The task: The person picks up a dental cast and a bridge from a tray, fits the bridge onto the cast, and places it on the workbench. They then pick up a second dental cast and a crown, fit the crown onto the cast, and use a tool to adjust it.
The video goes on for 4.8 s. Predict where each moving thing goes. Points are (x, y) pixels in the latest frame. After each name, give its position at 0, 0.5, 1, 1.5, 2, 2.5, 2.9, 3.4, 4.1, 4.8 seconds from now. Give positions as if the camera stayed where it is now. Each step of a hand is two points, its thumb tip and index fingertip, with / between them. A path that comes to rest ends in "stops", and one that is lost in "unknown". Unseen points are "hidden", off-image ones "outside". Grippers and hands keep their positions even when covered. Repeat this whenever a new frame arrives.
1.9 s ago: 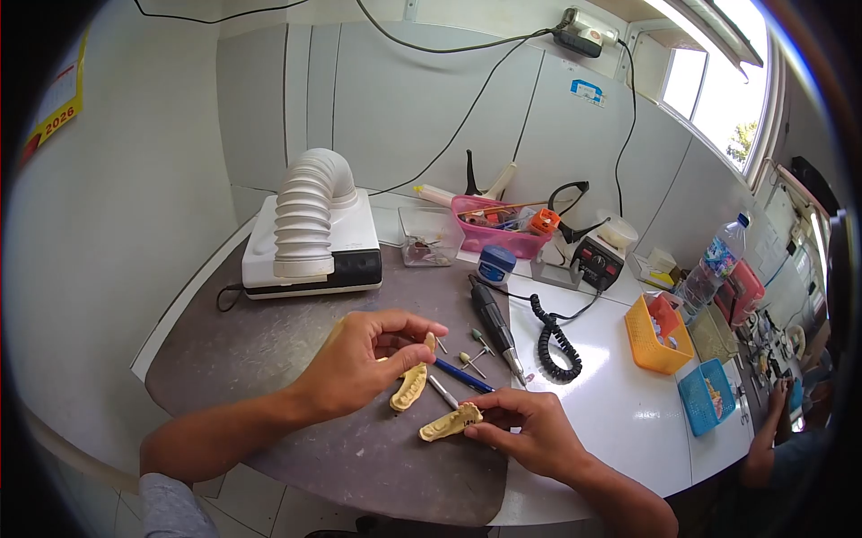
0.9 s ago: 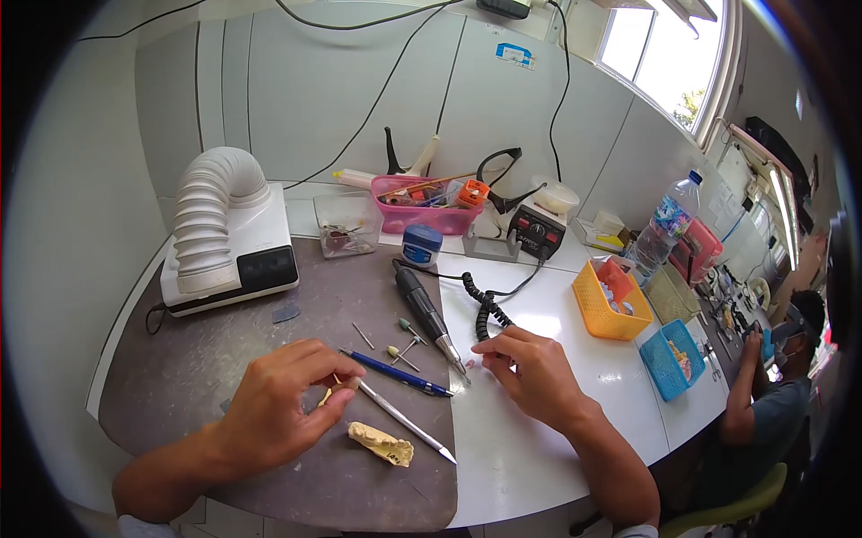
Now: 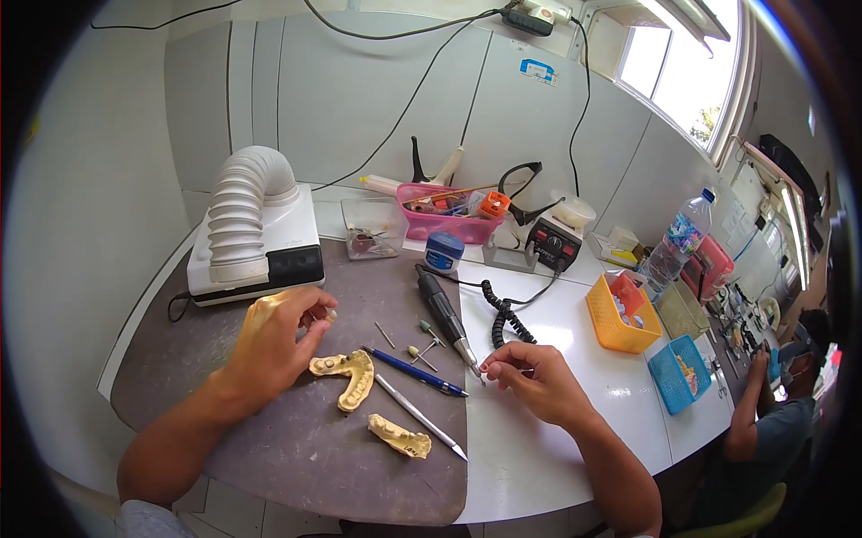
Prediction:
U-shaped yellow dental cast: (357, 375) (357, 375) (348, 377) (350, 372) (354, 369) (353, 369) (358, 366) (333, 355) stops
small tooth-colored dental bridge: (330, 315) (311, 315) hidden hidden hidden hidden hidden (304, 313) stops
tiny dental crown: (485, 375) (477, 385) (470, 375) (413, 380) (358, 351) (355, 349) (369, 348) (397, 426) (400, 431) (406, 431)
left hand: (326, 322)/(329, 309) (320, 332)/(311, 312) (328, 373)/(323, 348) (341, 359)/(338, 338) (345, 351)/(338, 337) (344, 353)/(337, 338) (339, 355)/(330, 339) (377, 451)/(385, 420) (382, 441)/(389, 414) (382, 443)/(391, 419)
right hand: (487, 368)/(485, 372) (480, 382)/(479, 381) (474, 378)/(475, 374) (425, 384)/(418, 373) (368, 354)/(366, 345) (364, 356)/(364, 345) (379, 351)/(378, 341) (415, 431)/(417, 422) (419, 441)/(415, 431) (427, 438)/(418, 428)

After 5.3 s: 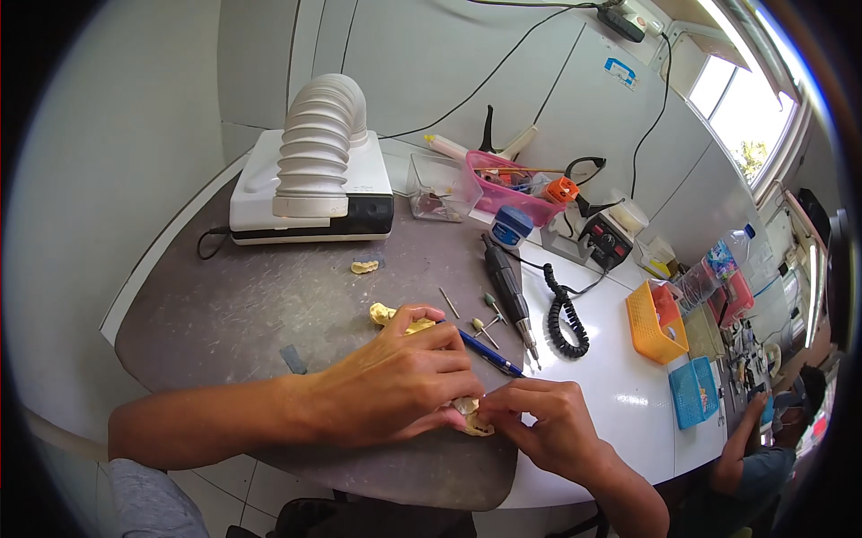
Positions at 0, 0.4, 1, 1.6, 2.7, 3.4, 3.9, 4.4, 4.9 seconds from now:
half-arch yellow dental cast: (471, 417) (484, 398) (493, 399) (478, 409) (476, 408) (490, 403) (513, 407) (494, 407) (492, 404)
left hand: (457, 430)/(475, 400) (458, 415)/(471, 385) (467, 411)/(482, 382) (476, 423)/(489, 405) (476, 429)/(506, 393) (498, 410)/(494, 387) (523, 414)/(531, 367) (500, 413)/(502, 371) (499, 415)/(497, 370)
right hand: (491, 415)/(482, 404) (497, 416)/(497, 379) (500, 425)/(515, 384) (476, 442)/(502, 400) (493, 429)/(514, 397) (505, 414)/(514, 383) (549, 385)/(556, 367) (510, 410)/(499, 400) (504, 413)/(498, 403)

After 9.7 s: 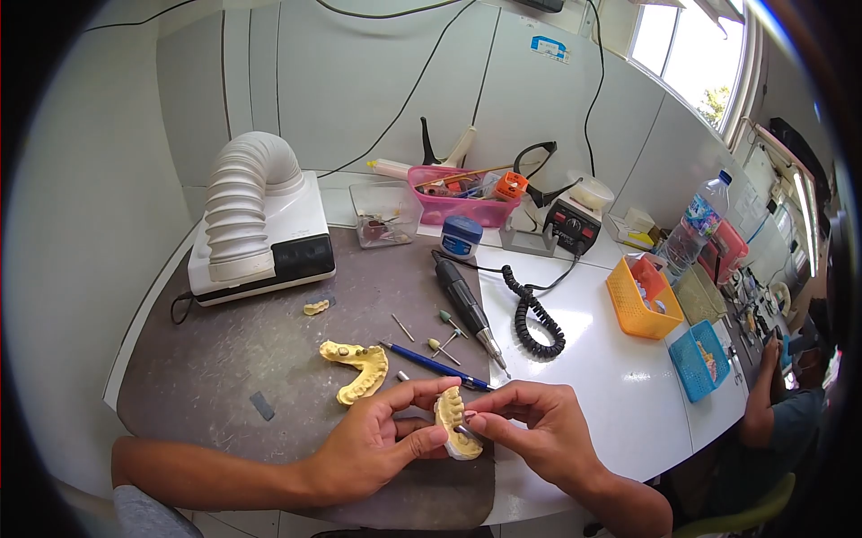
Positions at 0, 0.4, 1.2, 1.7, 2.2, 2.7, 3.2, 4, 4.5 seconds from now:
left hand: (451, 431)/(456, 383) (450, 433)/(460, 385) (452, 438)/(458, 386) (450, 439)/(457, 386) (449, 435)/(454, 382) (446, 430)/(452, 380) (436, 416)/(456, 392) (429, 418)/(446, 399) (437, 421)/(445, 384)

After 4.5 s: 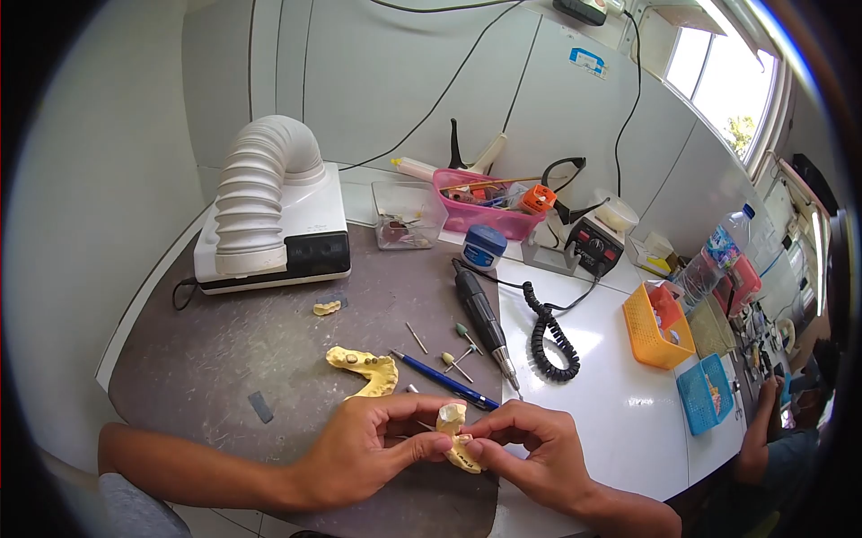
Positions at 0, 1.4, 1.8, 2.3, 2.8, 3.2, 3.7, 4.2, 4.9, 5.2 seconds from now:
left hand: (448, 443)/(458, 403) (450, 445)/(459, 413) (449, 445)/(459, 413) (451, 449)/(462, 414) (451, 456)/(465, 415) (450, 460)/(467, 424) (443, 460)/(465, 431) (443, 457)/(467, 424) (448, 465)/(458, 432) (448, 460)/(457, 428)
right hand: (470, 446)/(467, 431) (474, 451)/(467, 442) (474, 452)/(470, 445) (470, 454)/(464, 442) (474, 457)/(471, 438) (475, 454)/(474, 442) (476, 456)/(470, 443) (469, 460)/(471, 436) stops

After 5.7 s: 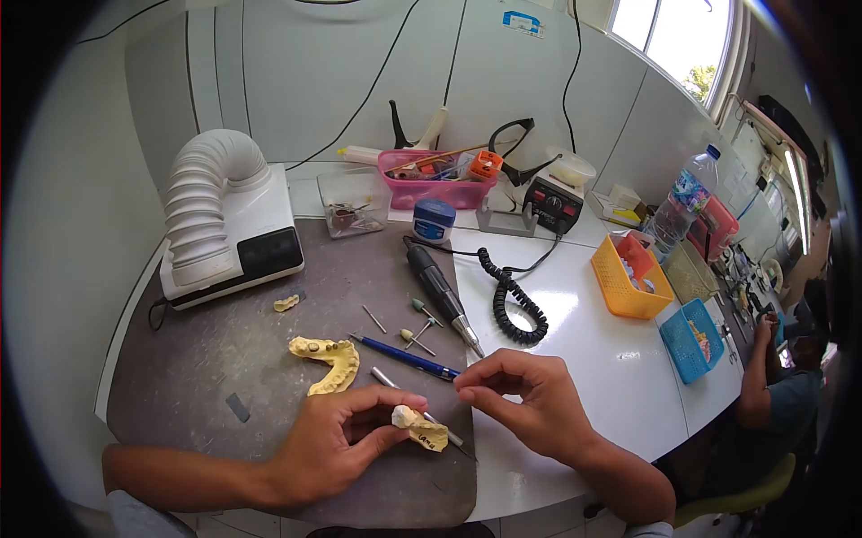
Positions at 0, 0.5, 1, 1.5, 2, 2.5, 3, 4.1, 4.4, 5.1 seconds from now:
U-shaped yellow dental cast: (338, 360) (338, 360) (338, 360) (338, 360) (338, 360) (338, 360) (338, 360) (337, 365) (339, 370) (373, 386)
half-arch yellow dental cast: (420, 428) (419, 426) (420, 431) (435, 450) (422, 476) (398, 461) (384, 480) (363, 293) stops
small tooth-colored dental bridge: (285, 303) (285, 303) (285, 303) (285, 303) (285, 303) (285, 303) (285, 303) (294, 323) (297, 330) (311, 318)
left hand: (409, 434)/(421, 405) (406, 429)/(420, 401) (409, 437)/(419, 411) (425, 464)/(425, 440) (423, 498)/(404, 481) (405, 484)/(390, 461) (386, 510)/(374, 476) (289, 321)/(284, 308) (302, 339)/(300, 327) (304, 325)/(315, 300)
right hand: (464, 396)/(458, 384) (460, 394)/(449, 381) outside (549, 483)/(542, 477) (544, 452)/(545, 444) outside (408, 496)/(400, 467) (328, 414)/(340, 338) (332, 414)/(348, 336) (359, 424)/(345, 356)

